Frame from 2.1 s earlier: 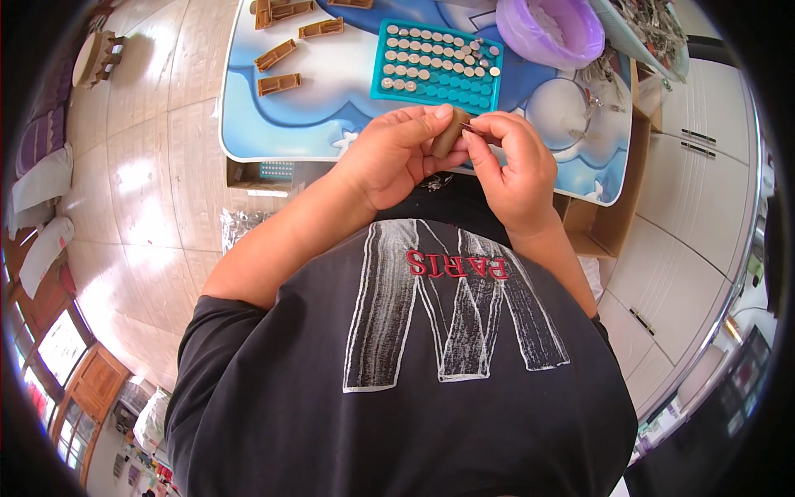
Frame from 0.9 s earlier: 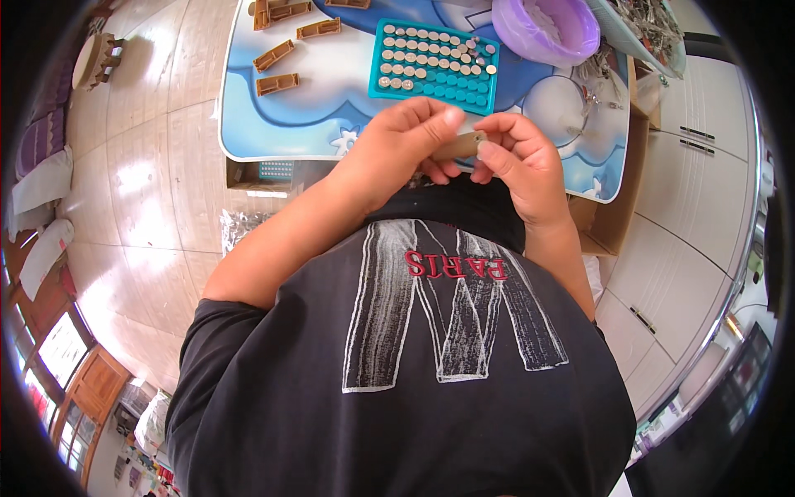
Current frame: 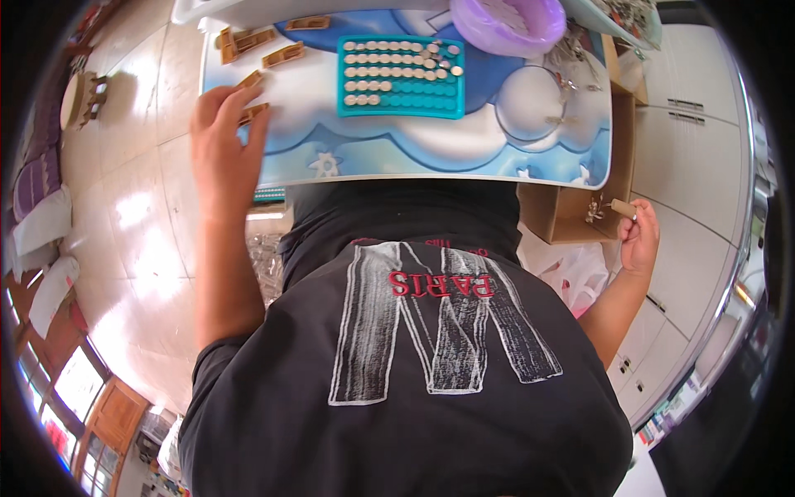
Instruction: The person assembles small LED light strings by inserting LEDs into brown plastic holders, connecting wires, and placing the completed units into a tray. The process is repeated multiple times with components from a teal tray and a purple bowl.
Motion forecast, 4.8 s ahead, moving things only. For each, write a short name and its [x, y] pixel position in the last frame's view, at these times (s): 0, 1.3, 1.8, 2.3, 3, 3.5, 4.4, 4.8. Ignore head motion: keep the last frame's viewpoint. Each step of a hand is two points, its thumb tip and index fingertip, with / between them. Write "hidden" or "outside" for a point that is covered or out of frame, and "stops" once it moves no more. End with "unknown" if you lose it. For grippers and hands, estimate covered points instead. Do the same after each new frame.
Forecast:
brown plastic holder shell: [252, 113] [451, 190] [417, 186] [405, 224] [405, 206] [400, 198] [395, 179] [391, 175]
bundled LED wire string: hidden [522, 111] [496, 99] [416, 203] [419, 186] [412, 176] [408, 160] [402, 155]
left hand: [263, 108]/[259, 88] [467, 147]/[481, 141] [427, 146]/[446, 133] [423, 222]/[439, 196] [422, 203]/[438, 182] [415, 193]/[432, 170] [410, 172]/[425, 153] [405, 164]/[424, 147]
right hand: [638, 205]/[631, 200] [604, 145]/[582, 139] [595, 110]/[573, 111] unknown

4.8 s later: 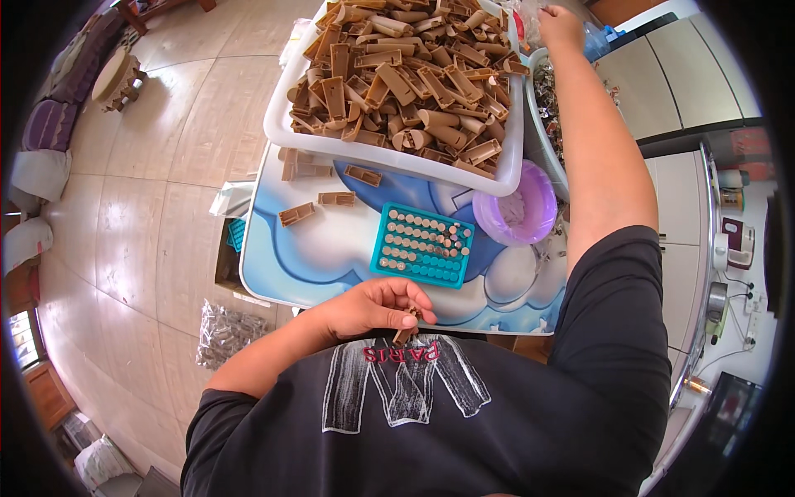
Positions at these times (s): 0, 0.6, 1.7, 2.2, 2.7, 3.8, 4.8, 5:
brown plastic holder shell: [405, 329] [403, 328] [422, 353] [435, 322] [428, 323] [417, 308] [413, 295] [410, 292]
bundled LED wire string: [412, 312] [411, 310] [434, 341] [440, 338] [432, 292] [401, 361] [400, 340] [404, 338]
left hand: [415, 321]/[428, 307] [411, 322]/[427, 302] [432, 348]/[445, 335] [436, 310]/[456, 307] [431, 341]/[438, 320] [413, 291]/[435, 278] [409, 281]/[423, 276] [405, 277]/[419, 272]
right hand: [538, 16]/[539, 12] [522, 38]/[519, 33] [548, 262]/[552, 265] [450, 348]/[455, 339] [451, 294]/[451, 282] [429, 297]/[436, 291] [423, 303]/[426, 295] [418, 307]/[426, 295]

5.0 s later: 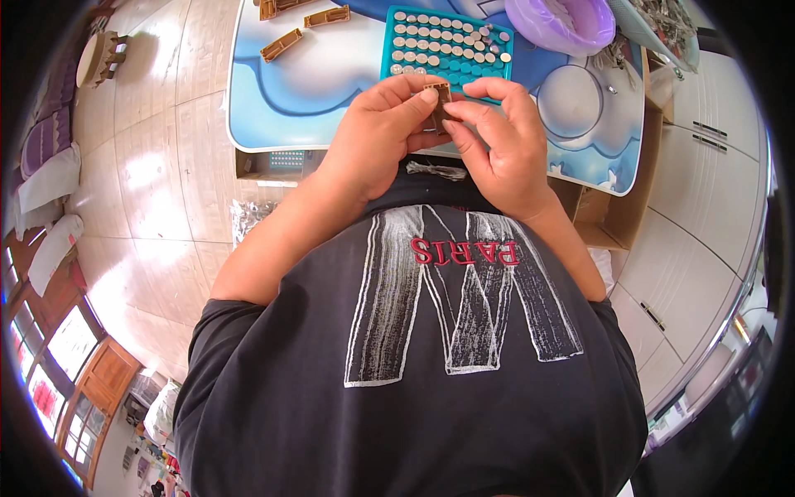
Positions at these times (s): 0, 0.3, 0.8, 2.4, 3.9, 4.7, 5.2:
brown plastic holder shell: [437, 107] [438, 93] [433, 86] [411, 118] [406, 108] [406, 109] [395, 113]
bundled LED wire string: [436, 170] [425, 154] hidden [414, 161] [407, 152] stops
silver button batteries: hidden hidden hidden [420, 56] [407, 92] [407, 92] [412, 88]
left hand: [427, 87]/[447, 85] [426, 77]/[438, 72] [422, 71]/[433, 64] [401, 95]/[421, 94] [393, 89]/[413, 86] [395, 89]/[415, 88] [387, 90]/[404, 89]
right hand: [450, 127]/[459, 105] [439, 131]/[462, 94] [442, 135]/[456, 109] [437, 76]/[435, 64] [427, 93]/[426, 83] [417, 94]/[427, 85] [414, 101]/[405, 86]

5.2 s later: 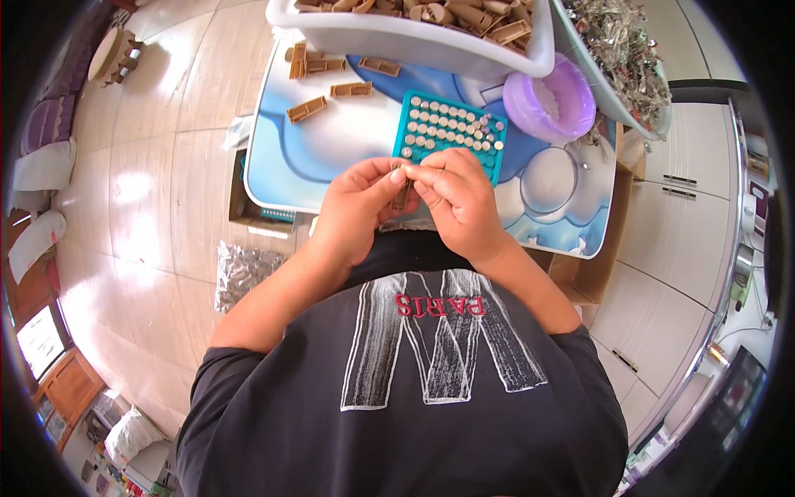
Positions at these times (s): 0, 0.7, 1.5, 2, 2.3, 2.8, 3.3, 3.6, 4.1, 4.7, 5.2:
brown plastic holder shell: [401, 190] [418, 179] [443, 187] [443, 191] [448, 181] [466, 183] [455, 192] [454, 192] [475, 192] [455, 198] [455, 198]
brown plastic cover shell: [509, 32] [533, 36] [458, 183] [450, 191] [453, 181] [471, 184] [460, 194] [457, 192] [476, 196] [458, 199] [458, 199]
bundled LED wire string: [404, 225] [421, 229] [442, 233] [443, 234] [444, 235] [445, 235] [433, 236] [433, 236] [437, 236] [441, 237] [445, 236]
left hand: [397, 169]/[410, 168] [414, 155]/[432, 151] [438, 167]/[458, 161] [438, 166]/[463, 164] [453, 186]/[461, 160] [459, 192]/[467, 167] [445, 177]/[463, 164] [449, 183]/[462, 163] [458, 208]/[458, 187] [461, 186]/[471, 182] [456, 183]/[470, 178]
right hand: [420, 183]/[415, 169] [544, 36]/[557, 39] [451, 207]/[470, 191] [446, 215]/[461, 202] [451, 209]/[469, 190] [466, 196]/[476, 168] [444, 217]/[471, 163] [445, 215]/[467, 164] [488, 199]/[486, 175] [513, 162]/[514, 142] [538, 81]/[530, 71]

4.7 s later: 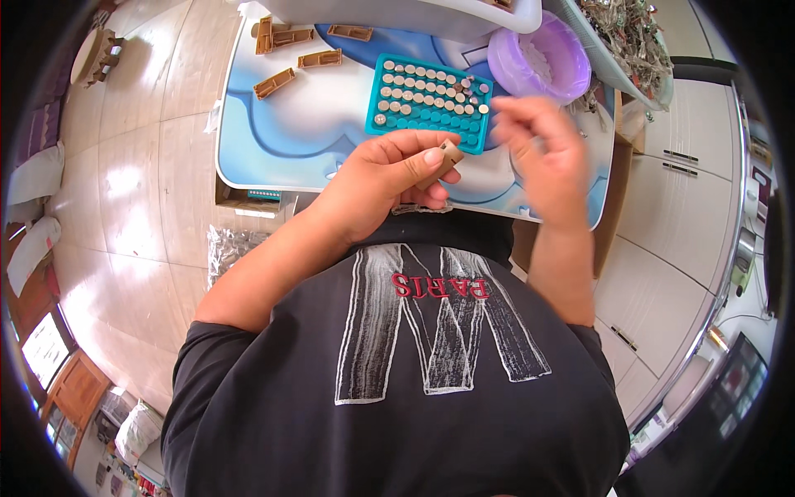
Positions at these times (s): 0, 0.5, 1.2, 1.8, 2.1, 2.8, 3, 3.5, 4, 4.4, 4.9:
bundled LED wire string: [422, 209] [427, 207] [432, 211] [434, 210] [438, 210] [448, 207] [441, 206] [440, 207] [442, 209] stops
small clear plastic tab: hidden hidden hidden [558, 50] [558, 58] [459, 154] [457, 158] [459, 158] [461, 157] [459, 162] [457, 162]
left hand: [442, 153]/[455, 148] [437, 149]/[454, 144] [439, 148]/[455, 148] [443, 145]/[458, 148] [438, 141]/[461, 145] [433, 134]/[461, 145] [431, 139]/[458, 145] [441, 141]/[445, 165] [441, 142]/[456, 159] [444, 146]/[456, 164] [442, 145]/[455, 169]
right hand: [501, 125]/[502, 104] [531, 45]/[522, 35] [529, 49]/[521, 36] [566, 45]/[563, 35] [568, 49]/[577, 40] [467, 155]/[482, 155] [461, 164]/[483, 161] [460, 165]/[481, 163] [459, 165]/[474, 159] [459, 167]/[473, 164] [459, 168]/[472, 167]

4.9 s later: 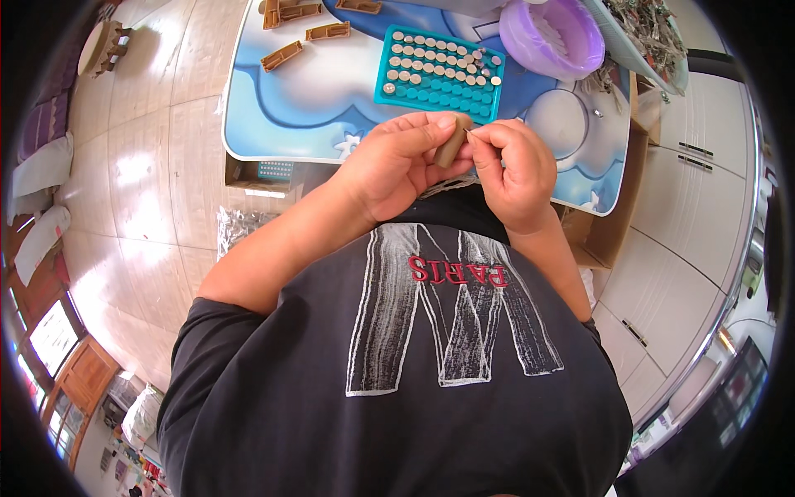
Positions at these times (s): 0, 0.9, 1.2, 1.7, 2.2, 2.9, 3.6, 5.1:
brown plastic holder shell: [451, 142] [658, 217] hidden hidden hidden hidden hidden hidden
brown plastic holder shell: [328, 31] hidden hidden [363, 56] hidden hidden [457, 143] [449, 146]
brown plastic cover shell: [451, 143] [658, 217] hidden hidden hidden hidden hidden hidden
bundled LED wire string: [450, 185] [624, 227] hidden hidden hidden hidden hidden hidden
bundled LED wire string: hidden hidden hidden hidden hidden [575, 120] [422, 175] [436, 188]
left hand: [452, 114]/[466, 138] [346, 24]/[345, 9] [338, 31]/[336, 18] [351, 44]/[377, 31] [430, 93]/[456, 105] [458, 116]/[471, 129] [485, 151]/[477, 166] [450, 115]/[471, 119]
right hand: [470, 139]/[483, 137] [665, 225]/[662, 205] [610, 214]/[611, 213] [611, 119]/[610, 110] [636, 77]/[636, 62] [591, 166]/[601, 151] [499, 156]/[505, 142] [474, 133]/[485, 123]

